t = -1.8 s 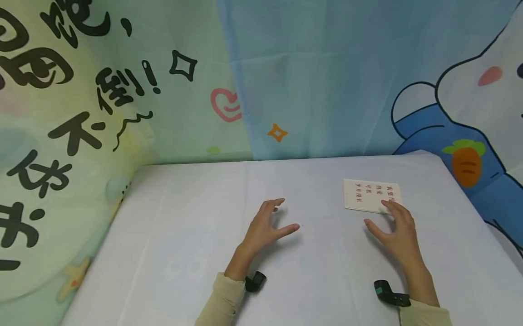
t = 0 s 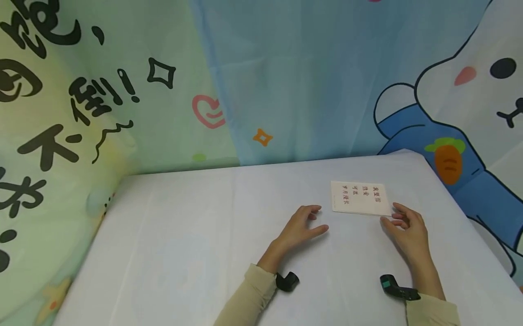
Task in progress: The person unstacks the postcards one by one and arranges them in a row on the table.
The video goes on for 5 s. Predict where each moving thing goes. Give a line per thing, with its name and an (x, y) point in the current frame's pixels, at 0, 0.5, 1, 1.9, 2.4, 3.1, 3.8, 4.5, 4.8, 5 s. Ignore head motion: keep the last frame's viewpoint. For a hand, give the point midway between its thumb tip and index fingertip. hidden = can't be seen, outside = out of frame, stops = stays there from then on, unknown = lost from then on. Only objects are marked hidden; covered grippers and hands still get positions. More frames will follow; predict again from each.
pink postcard with red writing: (360, 198) (360, 198) (360, 198) (361, 198) (363, 196) (360, 198) (363, 206) (368, 219) (370, 223) (370, 227)
left hand: (332, 215) (338, 212) (341, 207) (343, 206) (342, 205) (339, 203) (341, 209) (346, 221) (348, 226) (349, 230)
right hand: (394, 209) (395, 211) (393, 212) (401, 206) (401, 205) (399, 208) (399, 216) (408, 225) (411, 230) (414, 233)

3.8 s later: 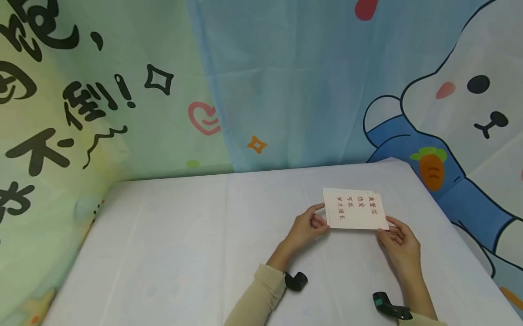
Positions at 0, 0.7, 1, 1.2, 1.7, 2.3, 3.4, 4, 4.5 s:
pink postcard with red writing: (355, 211) (360, 224) (362, 227) (362, 231) (365, 238) stops
left hand: (334, 214) (339, 226) (341, 231) (342, 234) (345, 242) (345, 244) (343, 238) (336, 227) (333, 219)
right hand: (389, 220) (397, 229) (401, 233) (404, 237) (406, 242) (408, 244) (407, 232) (397, 225) (390, 221)

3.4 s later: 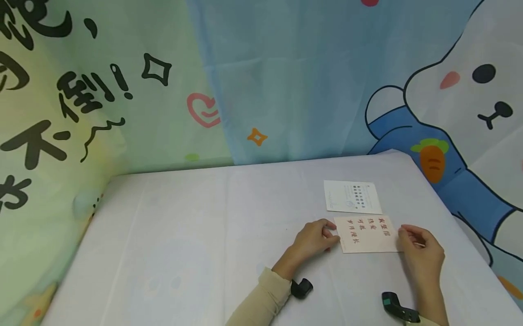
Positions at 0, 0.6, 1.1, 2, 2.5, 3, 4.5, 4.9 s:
left hand: (344, 231) (337, 220) (334, 211) (333, 204) (334, 204) (334, 205) (333, 201) (332, 200)
right hand: (408, 225) (398, 218) (391, 214) (386, 209) stops

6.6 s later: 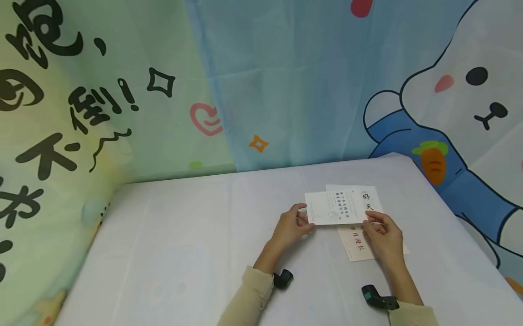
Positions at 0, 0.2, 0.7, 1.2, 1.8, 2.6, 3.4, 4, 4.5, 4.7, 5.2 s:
white postcard with small dark print: (336, 207) (332, 211) (324, 216) (316, 223) (315, 233) (314, 240) (314, 246) stops
left hand: (318, 213) (314, 216) (307, 222) (300, 229) (298, 240) (297, 245) (296, 246) (296, 245) (296, 244) (295, 241) (303, 235)
right hand: (372, 215) (368, 216) (360, 223) (354, 231) (352, 238) (351, 240) (351, 245) (350, 246) (351, 245) (353, 242) (370, 233)

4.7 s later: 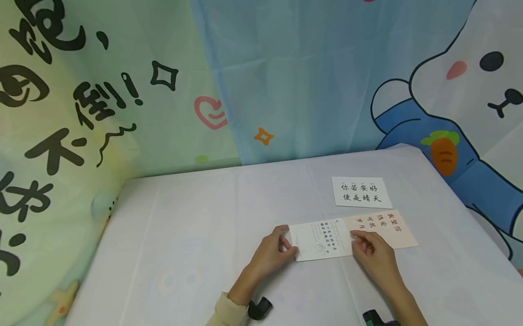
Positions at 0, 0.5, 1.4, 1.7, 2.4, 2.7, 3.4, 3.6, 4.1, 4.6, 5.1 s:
left hand: (301, 235) (309, 228) (340, 223) (343, 218) (347, 206) (348, 201) (343, 204) stops
right hand: (359, 235) (377, 226) (392, 223) (395, 219) (393, 213) (392, 207) (398, 206) (397, 207) (397, 207) (397, 207) (399, 202)

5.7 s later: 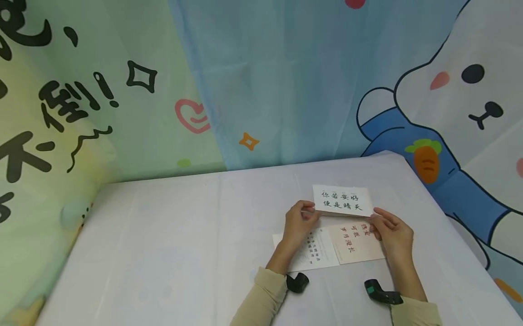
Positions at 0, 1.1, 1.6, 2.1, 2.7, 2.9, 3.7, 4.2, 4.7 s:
white postcard with large black calligraphy: (341, 200) (324, 203) (314, 206) (303, 211) (292, 216) (287, 217) (273, 226) (266, 231) (256, 240)
left hand: (326, 206) (306, 208) (294, 211) (286, 218) (275, 223) (270, 224) (256, 233) (252, 235) (241, 247)
right hand: (380, 209) (361, 211) (350, 213) (341, 216) (329, 219) (324, 220) (310, 227) (303, 230) (294, 237)

